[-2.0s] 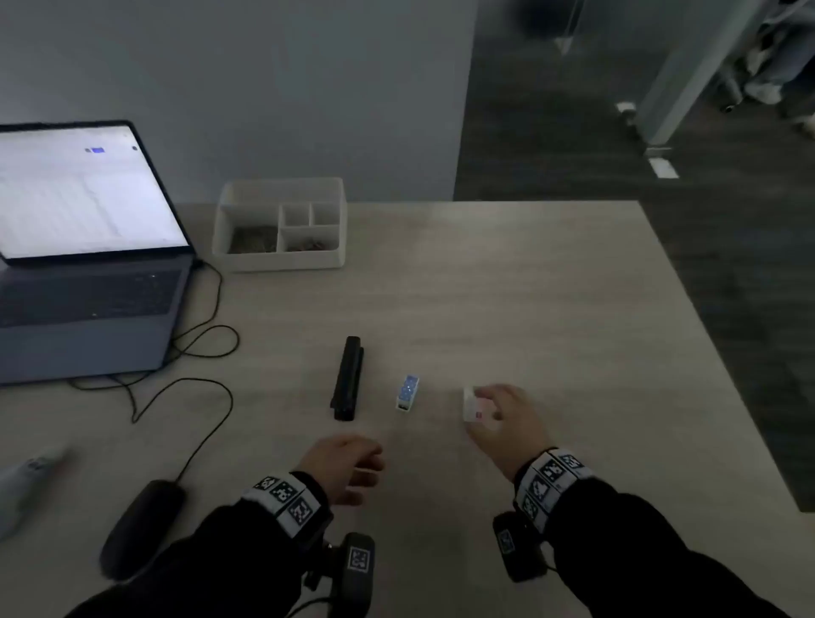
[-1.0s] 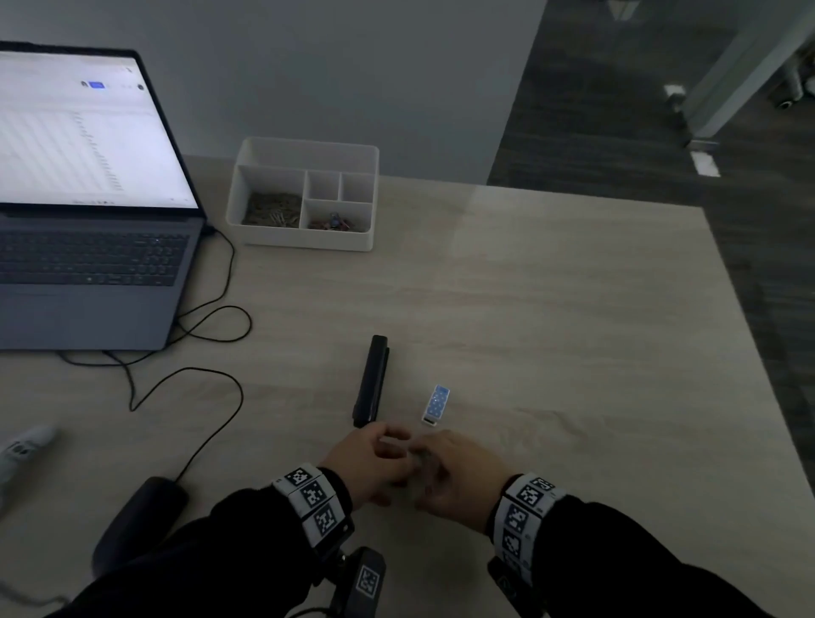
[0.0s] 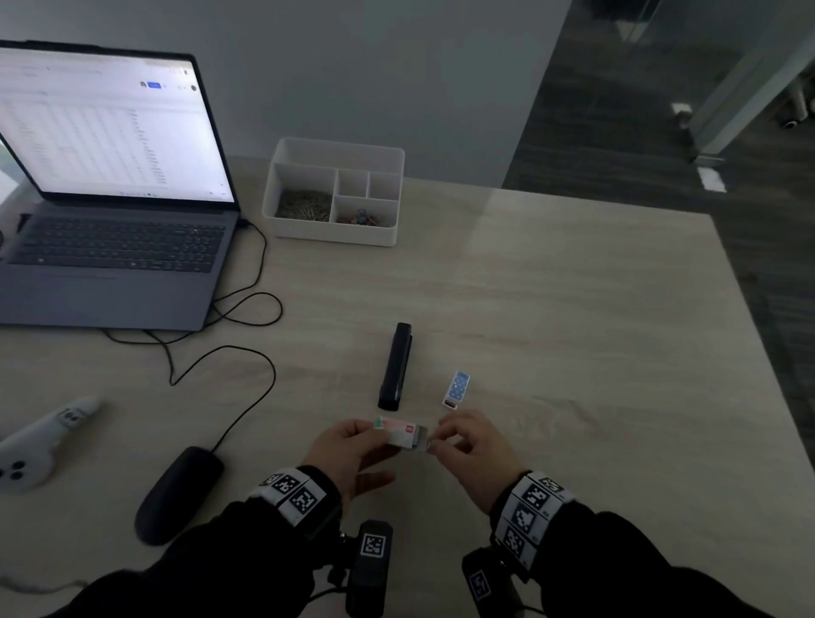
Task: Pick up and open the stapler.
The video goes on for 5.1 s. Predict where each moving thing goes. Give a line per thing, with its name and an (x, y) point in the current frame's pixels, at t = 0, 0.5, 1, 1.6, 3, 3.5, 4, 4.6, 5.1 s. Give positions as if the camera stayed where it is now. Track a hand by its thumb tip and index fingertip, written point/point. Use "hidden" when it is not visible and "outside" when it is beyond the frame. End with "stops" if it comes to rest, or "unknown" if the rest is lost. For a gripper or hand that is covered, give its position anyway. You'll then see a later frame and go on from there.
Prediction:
black stapler: (396, 367) (396, 367) (396, 367) (396, 367) (396, 367) (396, 367) (398, 361) (417, 379) (419, 392)
small staple box: (400, 433) (398, 438) (398, 441) (391, 435) (439, 433) (512, 414) (511, 418) stops
left hand: (390, 432)/(381, 431) (395, 437)/(378, 439) (394, 439)/(379, 441) (381, 433)/(373, 430) (427, 429)/(420, 415) (381, 403)/(380, 405) (406, 378)/(387, 380) (395, 365)/(393, 353) (405, 363)/(406, 338)
right hand: (427, 443)/(429, 447) (419, 436)/(424, 446) (416, 441)/(422, 448) (445, 463)/(460, 463) (448, 433)/(460, 441) (522, 416)/(531, 430) (463, 411)/(462, 417) (411, 388)/(411, 376) (403, 413)/(417, 356)

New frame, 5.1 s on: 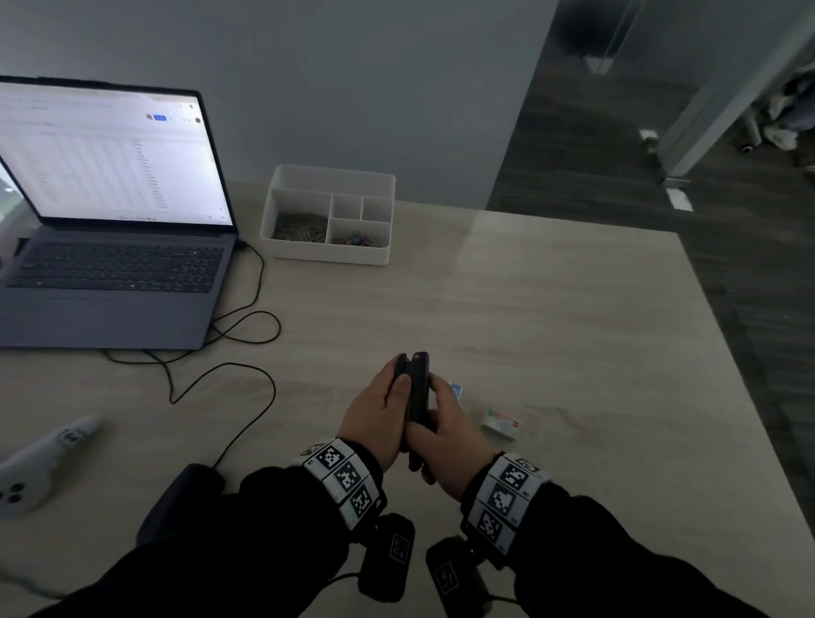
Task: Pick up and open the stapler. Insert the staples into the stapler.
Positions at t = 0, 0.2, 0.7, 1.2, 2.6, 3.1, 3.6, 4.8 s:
black stapler: (415, 401) (418, 390) (422, 406) (398, 405) (383, 419) (399, 421) (400, 423) (407, 418)
metal staple strips: (448, 474) (448, 474) (448, 474) (448, 474) hidden (404, 420) (402, 423) hidden
left hand: (403, 374)/(402, 351) (401, 374)/(404, 355) (401, 398)/(419, 414) (396, 410)/(402, 411) (384, 408)/(399, 423) (382, 405)/(413, 429) (383, 408)/(413, 429) (390, 403)/(419, 432)
right hand: (402, 421)/(413, 367) (422, 419)/(413, 378) (487, 351)/(498, 353) (469, 387)/(470, 388) (462, 456)/(467, 455) (411, 412)/(410, 417) (407, 418)/(405, 423) (403, 443)/(395, 446)

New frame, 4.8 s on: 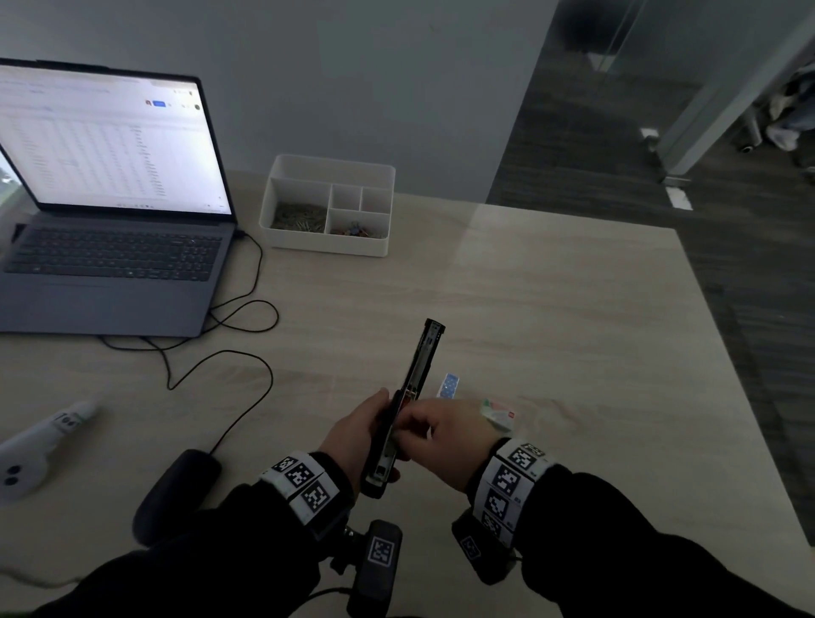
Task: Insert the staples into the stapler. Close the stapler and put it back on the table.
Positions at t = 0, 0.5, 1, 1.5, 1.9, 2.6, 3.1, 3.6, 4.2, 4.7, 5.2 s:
black stapler: (404, 405) (403, 397) (396, 401) (395, 399) (398, 401) (400, 404) (401, 397) (409, 403) (400, 433) (412, 417) (393, 374)
metal staple strips: hidden (463, 454) (452, 435) (440, 414) (401, 400) (400, 410) hidden hidden hidden hidden hidden
left hand: (387, 390)/(415, 420) (385, 383)/(423, 408) (380, 387)/(415, 414) (378, 385)/(416, 411) (379, 387)/(411, 407) (385, 390)/(414, 411) (380, 383)/(413, 404) (389, 389)/(420, 415) (411, 433)/(414, 401) (431, 420)/(431, 408) (409, 376)/(383, 373)
right hand: (399, 429)/(391, 432) (470, 413)/(470, 421) (458, 458)/(462, 452) (442, 414)/(445, 415) (409, 393)/(406, 399) (406, 399)/(403, 407) (422, 383)/(420, 399) (446, 352)/(440, 346) (434, 428)/(425, 411) (436, 436)/(427, 418) (472, 450)/(476, 437)

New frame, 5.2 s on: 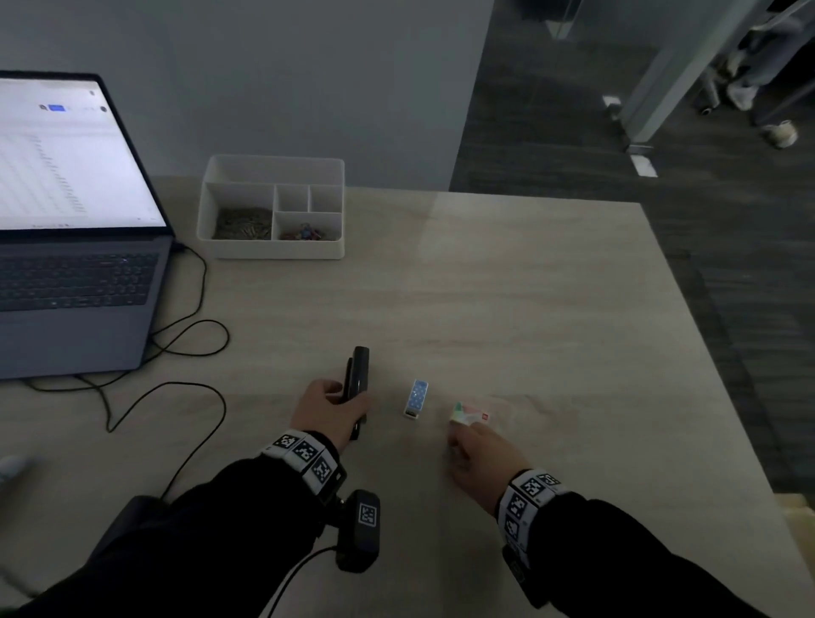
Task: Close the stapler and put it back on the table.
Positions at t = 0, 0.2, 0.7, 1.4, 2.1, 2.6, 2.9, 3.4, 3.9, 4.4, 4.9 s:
blue and white mini stapler: (416, 399) (416, 399) (408, 407) (392, 421) (419, 443) (411, 428) (405, 418) (404, 416) (406, 414) (407, 413) (400, 428)
left hand: (373, 390)/(346, 388) (367, 392)/(346, 402) (347, 388)/(335, 390) (390, 401)/(411, 405) (381, 456)/(416, 442) (397, 452)/(418, 434) (397, 439)/(416, 424) (396, 436)/(413, 419) (401, 433)/(416, 416) (402, 438)/(412, 414) (396, 426)/(410, 418)
right hand: (446, 460)/(450, 444) (444, 455)/(444, 448) (402, 428)/(401, 423) (401, 451)/(400, 449) (446, 425)/(442, 425) (455, 407)/(448, 407) (412, 421)/(410, 422) (407, 412)/(407, 419) (408, 411)/(411, 417) (406, 435)/(403, 443) (416, 402)/(414, 404)

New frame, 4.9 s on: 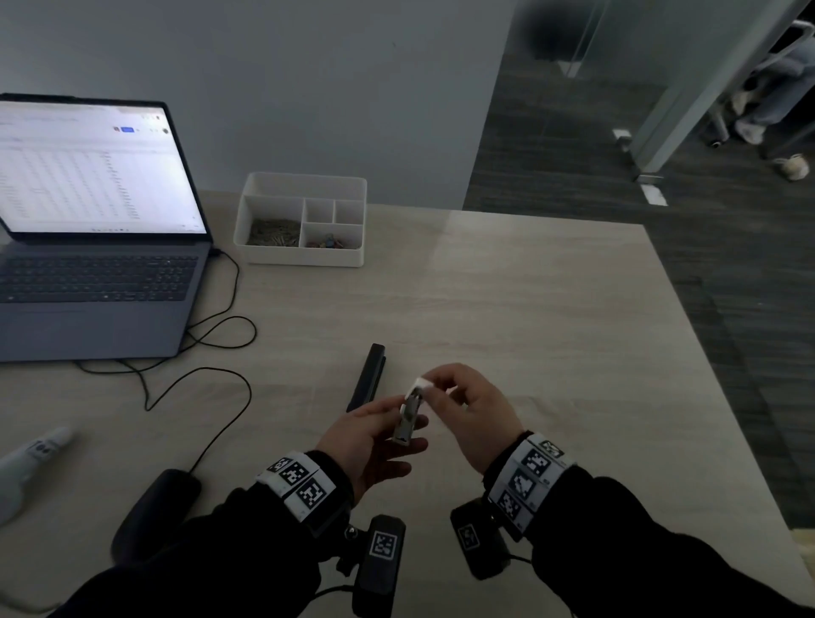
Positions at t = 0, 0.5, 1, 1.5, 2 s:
blue and white mini stapler: (410, 410) (409, 419) (426, 406) (422, 399) (422, 399)
small staple box: (481, 409) (481, 409) (476, 409) (472, 410) (478, 388)
left hand: (406, 408)/(420, 402) (423, 433)/(413, 400) (355, 394)/(342, 389) (380, 399)/(367, 388) (381, 397)/(369, 389)
right hand: (426, 384)/(424, 386) (414, 449)/(411, 430) (419, 414)/(428, 402) (466, 427)/(462, 401) (466, 396)/(478, 377)

